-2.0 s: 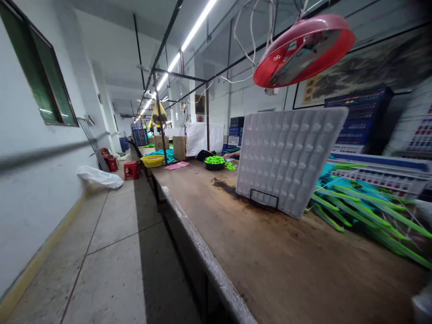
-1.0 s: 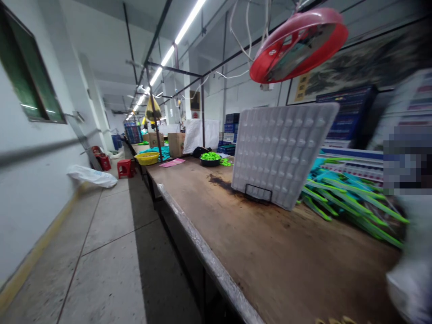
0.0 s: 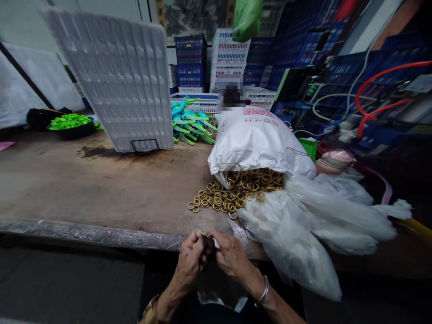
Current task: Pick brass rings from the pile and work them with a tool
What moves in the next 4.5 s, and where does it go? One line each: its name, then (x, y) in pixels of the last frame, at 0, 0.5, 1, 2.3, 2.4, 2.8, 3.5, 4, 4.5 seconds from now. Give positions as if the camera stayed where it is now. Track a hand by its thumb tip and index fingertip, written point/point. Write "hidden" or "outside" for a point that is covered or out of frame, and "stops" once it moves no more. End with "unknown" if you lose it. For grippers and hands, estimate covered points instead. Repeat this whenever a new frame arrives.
small knife with white handle: (211, 241) (213, 226) (213, 202) (219, 213) (219, 215) (214, 219) (213, 231) (211, 236) (214, 217)
bunch of brass rings: (202, 256) (206, 255) (197, 259) (196, 238) (196, 238) (196, 239) hidden hidden (191, 248)
brass ring: hidden hidden hidden (211, 232) (212, 235) (206, 232) (206, 233) (202, 234) hidden
left hand: (204, 236)/(205, 244) (205, 240)/(204, 252) (202, 241)/(200, 243) (208, 232)/(209, 229) (210, 235)/(212, 235) (209, 228)/(206, 239) (207, 228)/(206, 237) (207, 230)/(205, 240) (195, 229)/(197, 237)
right hand: (221, 251)/(207, 244) (224, 236)/(215, 231) (219, 205)/(218, 201) (210, 226)/(211, 227) (209, 228)/(211, 229) (206, 225)/(209, 231) (217, 236)/(213, 238) (221, 241)/(213, 236) (217, 220)/(218, 217)

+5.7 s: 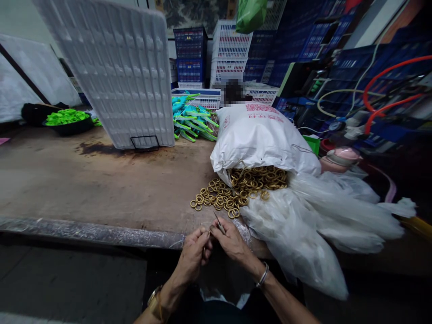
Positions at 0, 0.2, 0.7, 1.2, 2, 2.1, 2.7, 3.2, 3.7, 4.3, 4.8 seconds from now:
small knife with white handle: (219, 224) (218, 223) (210, 233) (219, 222) (234, 216) (231, 216) (223, 218) (220, 221) (215, 230) (216, 225) (229, 211)
bunch of brass rings: hidden hidden hidden hidden (201, 249) (201, 248) (198, 240) hidden hidden hidden (199, 249)
brass ring: hidden hidden hidden hidden (226, 219) (222, 221) (210, 229) (210, 232) (209, 233) (211, 237) hidden
right hand: (212, 227)/(213, 232) (211, 227)/(211, 233) (219, 242)/(210, 239) (226, 231)/(222, 229) (230, 217)/(227, 216) (225, 219)/(224, 219) (212, 224)/(214, 229) (213, 224)/(214, 233) (216, 236)/(213, 239) (225, 235)/(220, 232) (234, 215)/(235, 210)

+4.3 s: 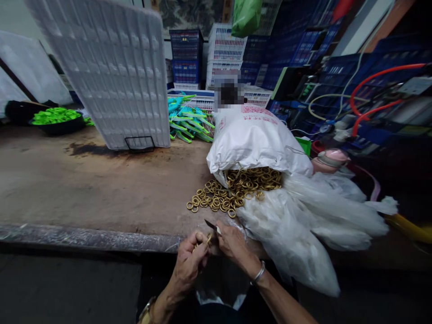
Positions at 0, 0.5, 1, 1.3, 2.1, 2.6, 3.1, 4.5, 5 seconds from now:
small knife with white handle: (213, 227) (226, 213) (228, 218) (223, 220) (222, 222) (220, 229) (214, 236) (222, 205) (228, 216)
bunch of brass rings: hidden (197, 253) (199, 251) hidden hidden (205, 256) hidden hidden hidden
left hand: (208, 239)/(204, 246) (203, 233)/(204, 236) (204, 231)/(204, 236) (207, 229)/(207, 233) (212, 233)/(211, 244) (211, 232)/(210, 242) (211, 233)/(207, 244) (223, 249)/(222, 256) (216, 219)/(215, 218)
right hand: (222, 237)/(217, 234) (231, 217)/(232, 212) (225, 220)/(225, 221) (210, 226)/(212, 228) (213, 227)/(213, 233) (218, 232)/(216, 238) (220, 244)/(211, 244) (222, 207)/(218, 206) (221, 217)/(220, 224)

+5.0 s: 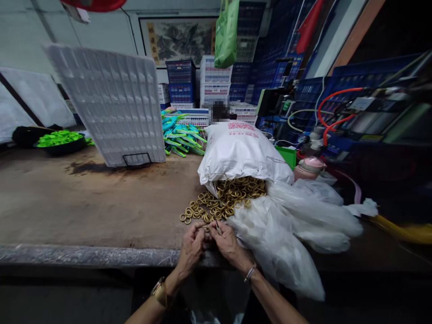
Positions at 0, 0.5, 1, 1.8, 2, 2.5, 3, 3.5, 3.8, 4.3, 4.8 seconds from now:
small knife with white handle: (217, 225) (218, 223) (217, 225) (207, 239) (208, 231) (207, 219) (211, 216) (220, 226) (216, 234) (212, 228) (206, 241)
brass ring: (205, 227) (206, 233) (207, 236) (201, 238) (206, 238) (200, 249) (194, 259) hidden hidden hidden hidden
brass ring: hidden hidden hidden hidden hidden hidden hidden (204, 234) (205, 239) (203, 241) (200, 242)
left hand: (205, 228)/(206, 228) (208, 231)/(208, 237) (206, 234)/(205, 241) (205, 234)/(205, 241) (207, 238)/(208, 247) (200, 244)/(200, 246) (196, 237)/(198, 245) (203, 234)/(204, 242) (204, 243)/(205, 245) (202, 238)/(203, 248) (200, 238)/(199, 245)
right hand: (211, 226)/(210, 233) (210, 228)/(211, 235) (212, 228)/(210, 234) (216, 245)/(210, 241) (215, 238)/(211, 237) (210, 223)/(209, 218) (213, 220)/(210, 219) (206, 233)/(206, 237) (207, 234)/(205, 233) (204, 234)/(205, 241) (211, 246)/(205, 247)

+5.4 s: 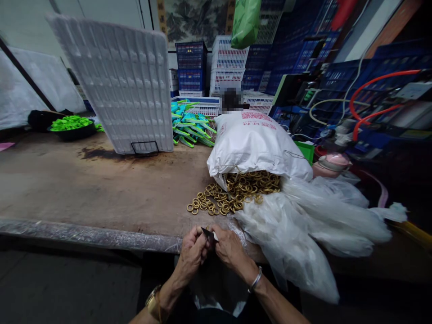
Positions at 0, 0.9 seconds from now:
small knife with white handle: (210, 234) (218, 209)
brass ring: (205, 235) (195, 246)
left hand: (208, 231)/(205, 239) (197, 228)/(197, 238)
right hand: (219, 242)/(211, 235) (219, 213)/(218, 212)

